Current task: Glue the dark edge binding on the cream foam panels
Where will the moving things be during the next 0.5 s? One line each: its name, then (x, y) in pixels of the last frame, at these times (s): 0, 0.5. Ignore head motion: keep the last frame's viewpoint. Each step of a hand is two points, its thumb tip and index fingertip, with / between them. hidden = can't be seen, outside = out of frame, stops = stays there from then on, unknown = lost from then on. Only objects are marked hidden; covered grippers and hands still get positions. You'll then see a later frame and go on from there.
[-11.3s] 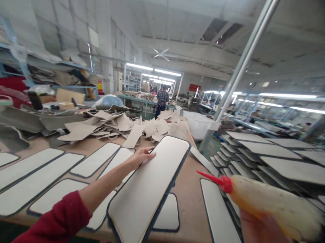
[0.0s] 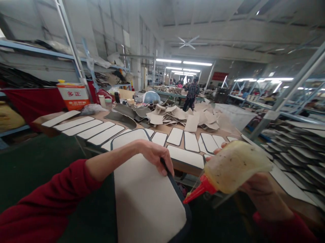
glue squeeze bottle with red nozzle: (234, 169) (232, 178)
wide cream foam panel with dark edging: (145, 192) (136, 207)
left hand: (167, 183)/(173, 185) (161, 196)/(168, 194)
right hand: (245, 169)/(225, 146) (250, 160)/(223, 151)

